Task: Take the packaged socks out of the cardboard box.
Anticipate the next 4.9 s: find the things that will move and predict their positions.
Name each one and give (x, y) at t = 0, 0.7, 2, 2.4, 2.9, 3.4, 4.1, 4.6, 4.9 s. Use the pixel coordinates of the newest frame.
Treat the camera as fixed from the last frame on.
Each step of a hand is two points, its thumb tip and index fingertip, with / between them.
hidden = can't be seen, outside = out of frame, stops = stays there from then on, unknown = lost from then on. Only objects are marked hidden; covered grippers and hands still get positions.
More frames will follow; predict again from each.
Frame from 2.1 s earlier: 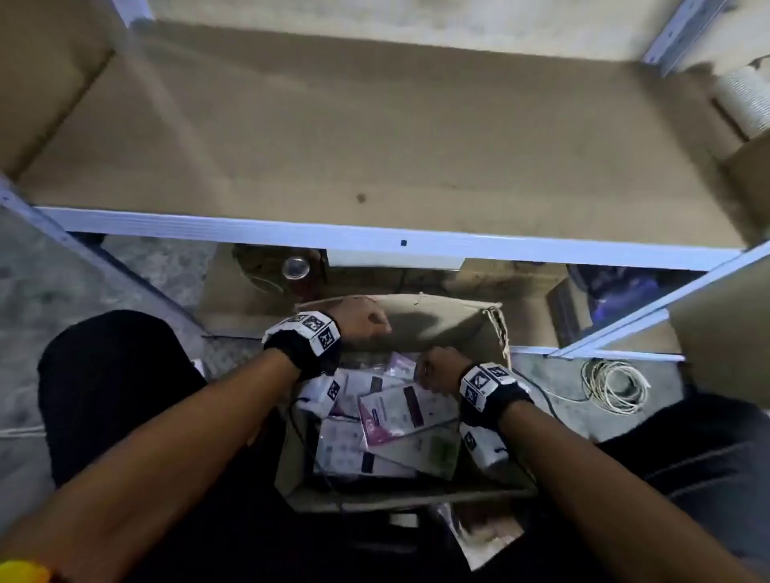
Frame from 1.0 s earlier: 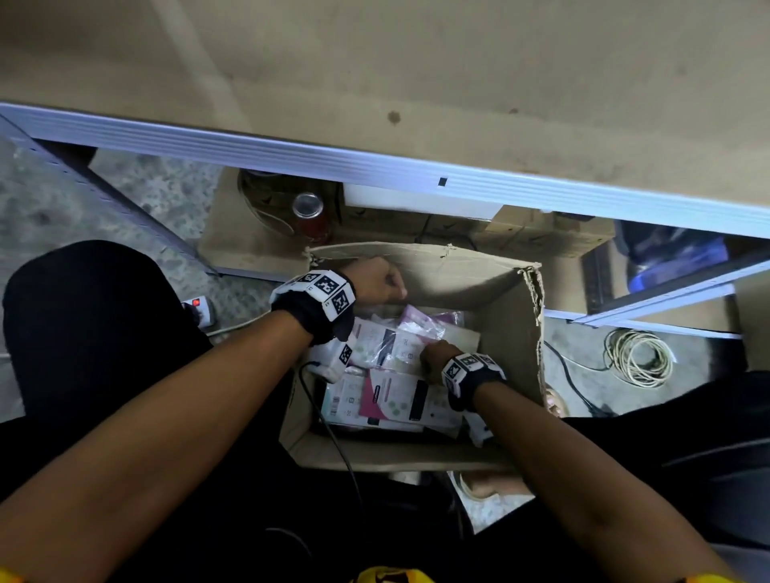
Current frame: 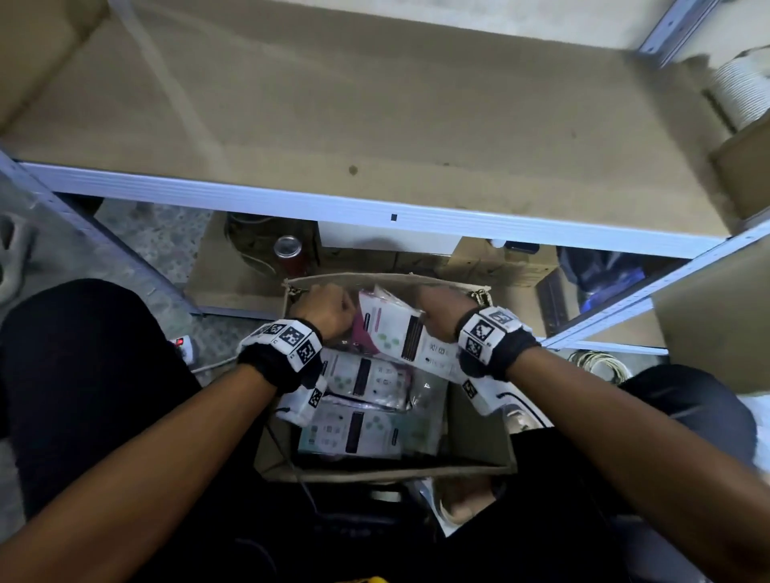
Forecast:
bunch of pink and white sock packs: (409, 337) (385, 304) (402, 299) (409, 310) (423, 292) (527, 268) (378, 94) (298, 51) (262, 36)
bunch of teal and white sock packs: (351, 433) (351, 433) (368, 394) (379, 402) (410, 385) (380, 264) (246, 82) (206, 46) (196, 41)
left hand: (344, 307)/(342, 325) (357, 409)/(361, 377) (356, 366)/(358, 362) (368, 375)/(376, 378) (402, 364)/(402, 357) (349, 222)/(346, 214) (205, 65)/(201, 52) (161, 27)/(165, 20) (149, 21)/(149, 16)
right hand: (425, 314)/(419, 306) (401, 281)/(394, 278) (421, 278)/(418, 278) (432, 283)/(423, 288) (453, 270)/(451, 264) (559, 233)/(569, 230) (415, 88)/(410, 99) (324, 34)/(337, 51) (296, 47)/(304, 39)

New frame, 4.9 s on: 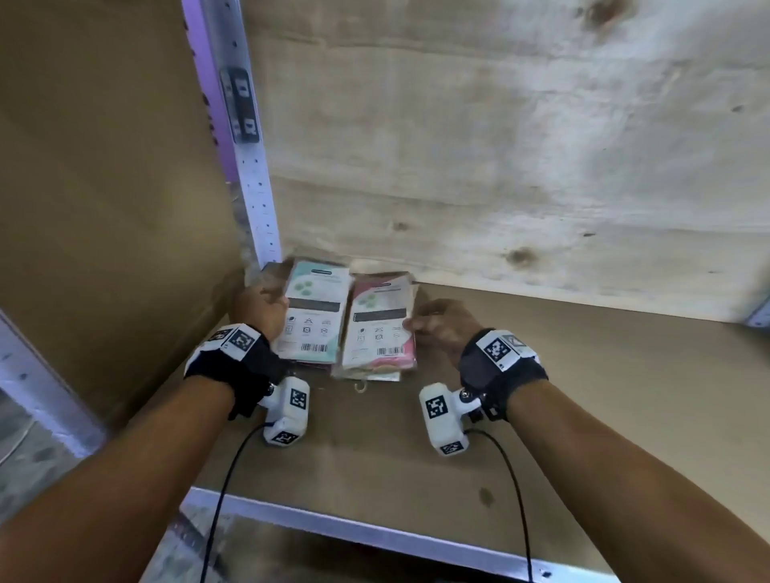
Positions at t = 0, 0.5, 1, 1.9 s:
left hand: (280, 302)/(279, 295) (298, 302)/(286, 302) (417, 488)/(409, 490) outside
right hand: (411, 332)/(415, 322) (415, 331)/(408, 331) outside/(561, 582) outside

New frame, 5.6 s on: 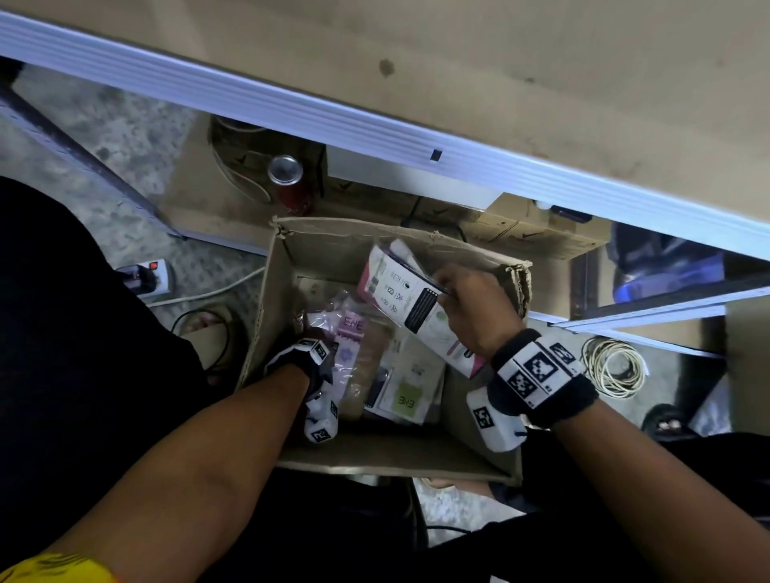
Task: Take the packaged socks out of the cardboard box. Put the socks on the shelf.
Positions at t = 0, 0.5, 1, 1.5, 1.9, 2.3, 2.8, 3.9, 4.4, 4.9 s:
bunch of white and magenta sock packs: (419, 309) (416, 289) (420, 284) (420, 280) (429, 293) (472, 295) (690, 277) outside outside outside
beige sock packs with pink label: (351, 355) (377, 352) (380, 350) (387, 362) (398, 352) (390, 329) (378, 192) outside outside outside
left hand: (337, 352)/(331, 338) (368, 329)/(376, 332) (374, 325)/(384, 323) (375, 340)/(381, 343) (386, 339)/(391, 342) (386, 313)/(384, 314) (303, 130)/(302, 121) outside outside outside
right hand: (442, 297)/(430, 285) (444, 276)/(431, 259) (448, 272)/(433, 260) (448, 263)/(438, 253) (464, 273)/(449, 258) (511, 281)/(507, 259) (750, 250)/outside outside outside outside

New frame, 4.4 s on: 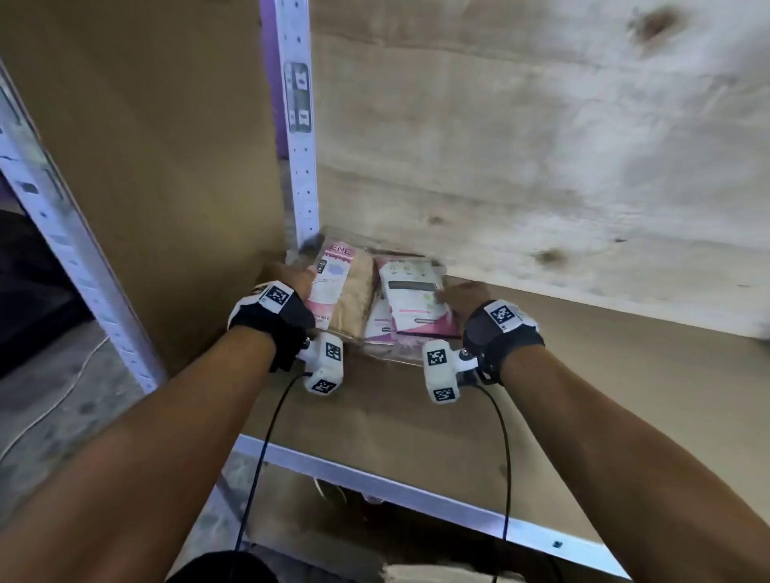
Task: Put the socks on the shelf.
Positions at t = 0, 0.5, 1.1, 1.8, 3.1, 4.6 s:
bunch of white and magenta sock packs: (415, 296) (407, 300) (411, 316) stops
beige sock packs with pink label: (340, 288) (338, 290) (333, 322) stops
left hand: (318, 267)/(306, 280) (321, 268)/(306, 273) (467, 496)/(457, 523) outside outside outside
right hand: (434, 296)/(439, 299) (427, 298)/(432, 311) outside outside outside outside

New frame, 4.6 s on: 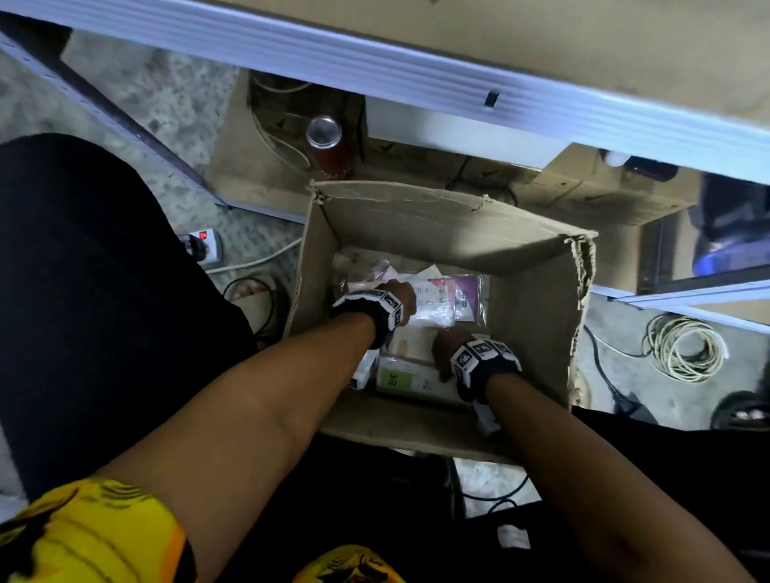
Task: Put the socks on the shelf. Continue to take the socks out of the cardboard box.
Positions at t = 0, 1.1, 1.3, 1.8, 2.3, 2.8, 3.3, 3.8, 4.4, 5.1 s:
bunch of white sock packs with green label: (421, 380) (416, 381) (416, 380) (423, 374) (436, 344) (469, 343) (662, 258) hidden outside outside
bunch of cream sock packs with green label: hidden (416, 325) (417, 326) (421, 322) (431, 298) (438, 253) outside hidden outside outside
left hand: (400, 314)/(411, 308) (394, 300)/(390, 286) (395, 297)/(393, 290) (408, 303)/(408, 297) (416, 272)/(422, 279) (415, 213)/(421, 206) unknown
right hand: (446, 368)/(443, 334) (446, 380)/(442, 350) (447, 377)/(442, 354) (454, 376)/(439, 327) (473, 329)/(471, 310) (533, 305)/(534, 277) outside unknown

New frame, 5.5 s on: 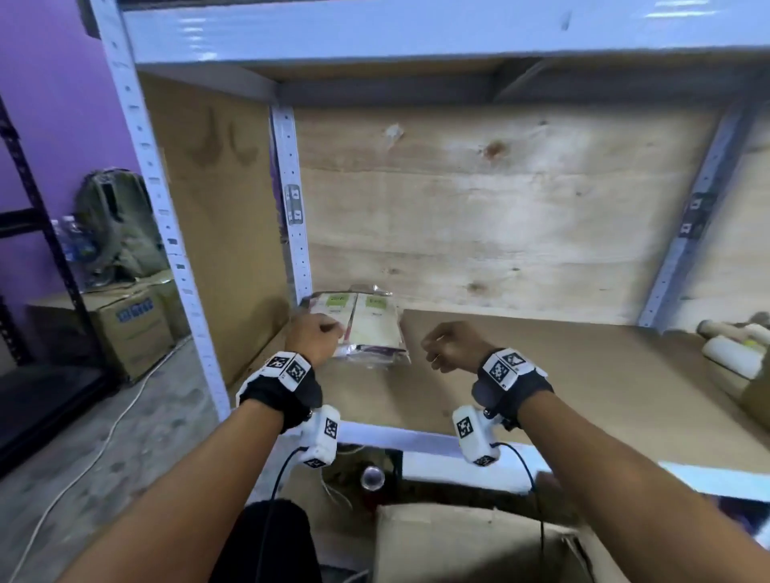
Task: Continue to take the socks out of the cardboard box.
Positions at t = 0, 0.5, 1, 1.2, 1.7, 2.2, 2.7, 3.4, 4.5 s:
left hand: (342, 328)/(341, 335) (438, 492)/(441, 501) (449, 581)/outside outside outside outside outside outside outside
right hand: (426, 348)/(427, 351) (538, 511)/(540, 515) outside outside outside outside outside outside outside

